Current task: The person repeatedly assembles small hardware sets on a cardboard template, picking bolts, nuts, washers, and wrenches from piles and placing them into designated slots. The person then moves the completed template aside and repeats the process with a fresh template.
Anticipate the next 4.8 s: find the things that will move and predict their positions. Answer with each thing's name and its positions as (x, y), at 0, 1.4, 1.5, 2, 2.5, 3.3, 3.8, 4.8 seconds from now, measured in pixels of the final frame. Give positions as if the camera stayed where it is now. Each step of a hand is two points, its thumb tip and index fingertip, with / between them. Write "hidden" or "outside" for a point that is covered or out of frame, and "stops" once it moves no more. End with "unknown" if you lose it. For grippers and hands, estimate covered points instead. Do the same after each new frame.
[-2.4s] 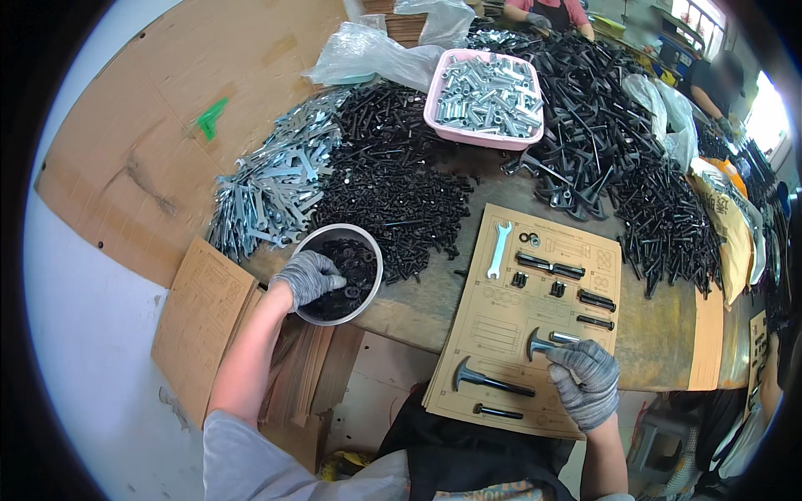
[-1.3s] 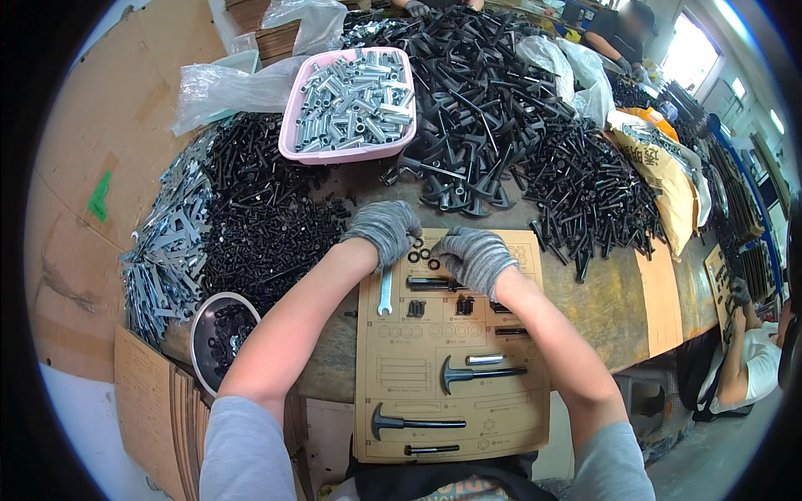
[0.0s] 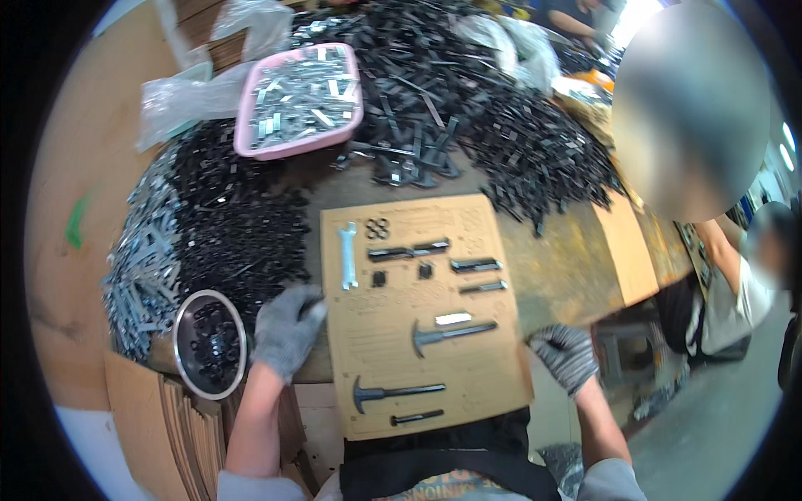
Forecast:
cardboard template filled with hardware: (424, 316) (421, 319) (425, 317) (497, 325) (572, 334) (626, 295) (632, 283) (637, 279)
left hand: (322, 309)/(317, 300) (334, 366)/(332, 358) (338, 367)/(335, 359) (405, 374)/(400, 366) (503, 369)/(501, 361) (586, 328)/(589, 322) (611, 321)/(611, 315) (367, 339)/(350, 312)
right hand: (531, 344)/(532, 337) (518, 377)/(521, 364) (522, 378)/(526, 365) (575, 394)/(581, 381) (620, 395)/(622, 383) (663, 351)/(663, 337) (648, 343)/(658, 334) (511, 253)/(513, 249)

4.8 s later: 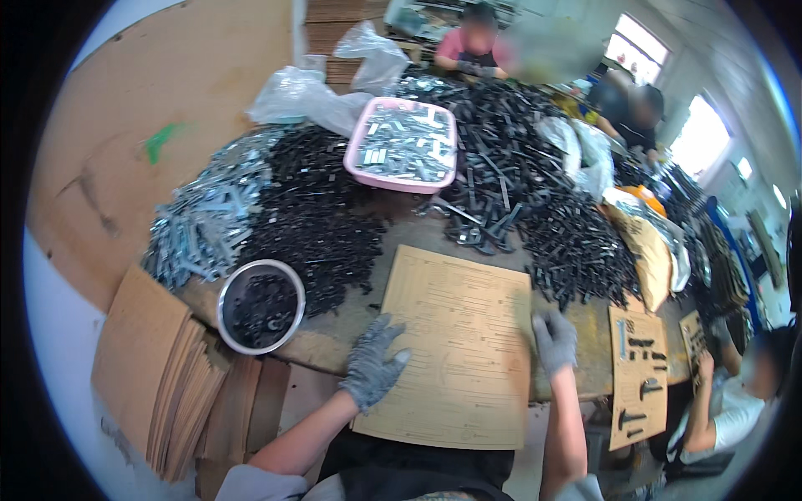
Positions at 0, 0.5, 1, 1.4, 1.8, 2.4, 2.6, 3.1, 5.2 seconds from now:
pair of long black bolts: hidden (528, 265) (453, 283) (436, 303) (427, 299) stops
long black bolt: hidden hidden hidden hidden hidden (571, 271) (571, 271) (546, 282) (472, 295)
long black bolt: hidden hidden hidden hidden hidden hidden (565, 298) (564, 308) (470, 301)
left hand: (402, 355)/(395, 329) (394, 334)/(389, 310) (489, 444)/(526, 413) (484, 474)/(532, 437) (420, 305)/(426, 285) (424, 292)/(426, 273) (493, 289)/(502, 274) (509, 289)/(507, 283) (347, 279)/(349, 256)
right hand: (537, 321)/(539, 319) (527, 273)/(536, 262) (465, 294)/(466, 287) (452, 307)/(449, 293) (437, 307)/(444, 295) (510, 292)/(522, 286) (553, 307)/(571, 300) (557, 318)/(560, 310) outside/(505, 495)

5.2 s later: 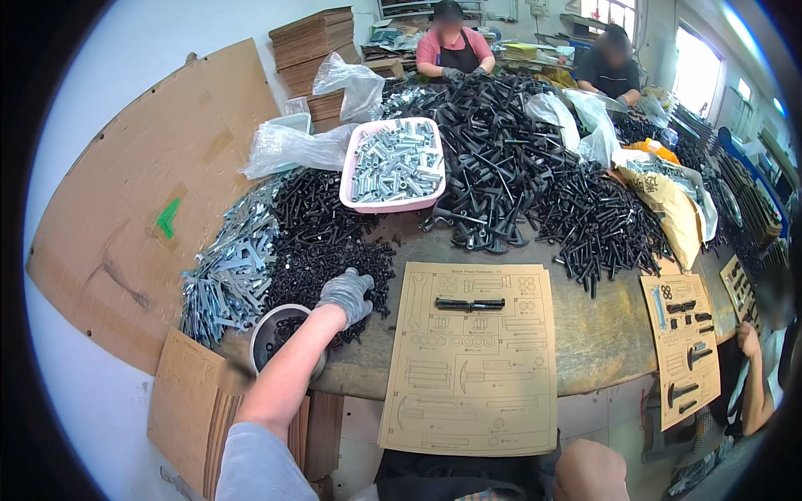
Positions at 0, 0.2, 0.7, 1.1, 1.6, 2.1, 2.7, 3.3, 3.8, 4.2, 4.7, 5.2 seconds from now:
handful of short black screws: hidden hidden (352, 285) (481, 352) (457, 362) (475, 342) (467, 344) (475, 330) (479, 324) (450, 365) (449, 330) (454, 363)
left hand: (368, 305)/(367, 283) (368, 311)/(364, 289) (362, 295)/(364, 284) (475, 352)/(474, 344) (452, 354)/(446, 340) (474, 340)/(468, 331) (459, 342)/(457, 335) (477, 339)/(472, 319) (478, 332)/(475, 318) (445, 370)/(443, 356) (442, 339)/(433, 334) (448, 367)/(444, 356)
right hand: outside outside (522, 379)/(519, 362) (498, 345)/(496, 335) (484, 345)/(485, 337) (487, 324)/(492, 321) (491, 336)/(493, 332) (490, 328)/(489, 321) (491, 325)/(491, 319) (463, 366)/(466, 359) (458, 324)/(461, 320) (465, 371)/(471, 367)

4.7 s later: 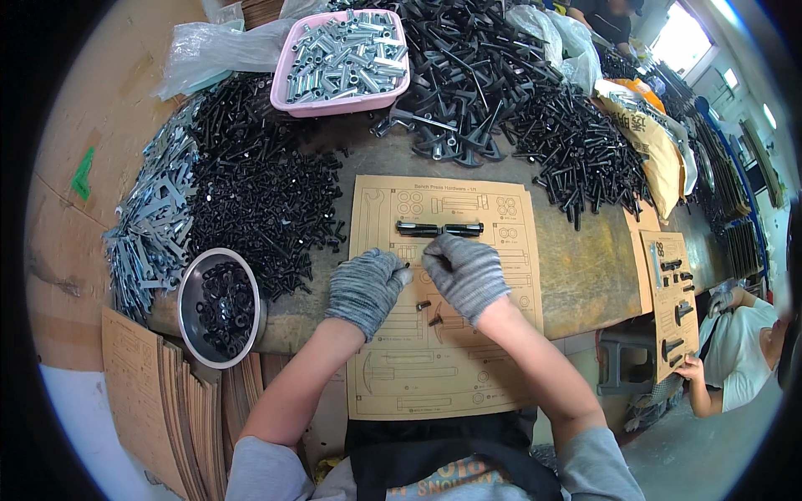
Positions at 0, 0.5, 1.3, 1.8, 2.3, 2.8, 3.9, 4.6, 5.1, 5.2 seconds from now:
handful of short black screws: (416, 266) (425, 308) (406, 260) stops
flat silver wrench: hidden hidden hidden hidden hidden hidden (178, 163) (446, 263) (427, 252) (429, 263)
flat silver wrench: hidden hidden hidden hidden hidden hidden (181, 131) (464, 269) (445, 268) (442, 272)
left hand: (407, 277)/(395, 270) (418, 314)/(411, 299) (404, 273)/(396, 248) (409, 268)/(407, 247) (326, 226)/(321, 205) (193, 221)/(189, 211) (177, 153)/(171, 149) (445, 222)/(447, 209) (433, 264)/(443, 244) (430, 269)/(444, 256)
right hand: (429, 259)/(432, 254) (440, 318)/(446, 312) (428, 253)/(426, 245) (423, 254)/(427, 249) (463, 269)/(464, 257) (495, 318)/(495, 314) (461, 299)/(464, 290) (457, 263)/(456, 249) (446, 256)/(443, 234) (447, 254)/(447, 220)

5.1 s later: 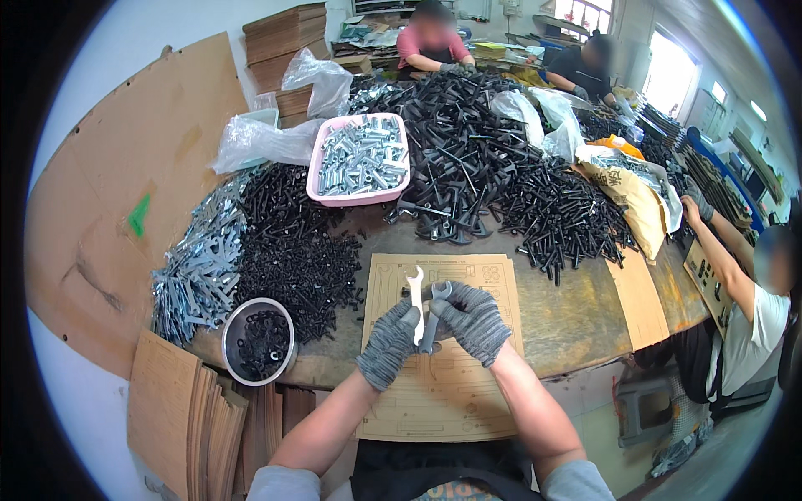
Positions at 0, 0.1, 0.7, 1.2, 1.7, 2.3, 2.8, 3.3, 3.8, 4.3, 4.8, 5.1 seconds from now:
flat silver wrench: (417, 302) (419, 310) (409, 304) (390, 291) stops
black hex bolt: hidden hidden hidden hidden hidden hidden hidden (478, 327) (495, 368) (502, 315) (492, 312) (490, 313)
black hex bolt: hidden hidden hidden hidden hidden hidden hidden hidden (434, 377) (467, 339) (492, 307) (490, 308)
left hand: (421, 309)/(433, 299) (420, 314)/(435, 309) (395, 318)/(401, 316) (393, 321)/(378, 314) (397, 321)/(384, 317) (272, 245)/(265, 232) (272, 239)/(267, 229) (259, 251)/(264, 246) (425, 378)/(426, 371) (489, 302)/(484, 295) (478, 316)/(477, 305) (478, 315)/(478, 301)
right hand: (433, 306)/(432, 292) (433, 304)/(434, 281) (413, 282)/(409, 279) (391, 269)/(393, 272) (392, 271)/(397, 262) (313, 305)/(313, 289) (340, 295)/(334, 269) (482, 314)/(483, 298) (507, 363)/(512, 352) (508, 321)/(516, 316) (502, 319)/(507, 310) (506, 322)/(510, 309)

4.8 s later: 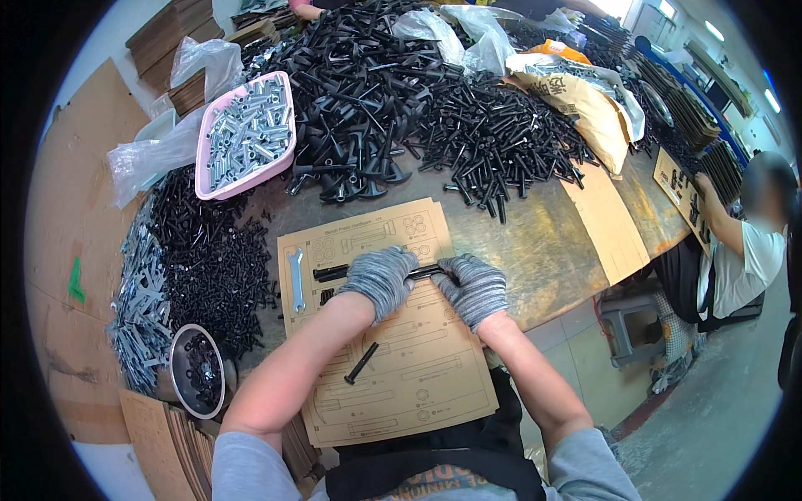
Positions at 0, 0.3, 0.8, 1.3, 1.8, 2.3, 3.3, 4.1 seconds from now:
black hex bolt: (361, 363) (361, 363) (349, 368) (429, 297) stops
left hand: (410, 281)/(407, 266) (408, 282)/(406, 263) (367, 297)/(370, 288) (409, 310)/(403, 300) (351, 271)/(344, 266) (215, 239)/(212, 235) (339, 422)/(335, 408) (335, 415)/(327, 392)
right hand: (439, 279)/(444, 265) (444, 283)/(446, 265) (370, 367)/(357, 357) (457, 300)/(454, 283) (481, 291)/(486, 274) (484, 284)/(486, 277) (369, 427)/(369, 415) (388, 347)/(391, 330)

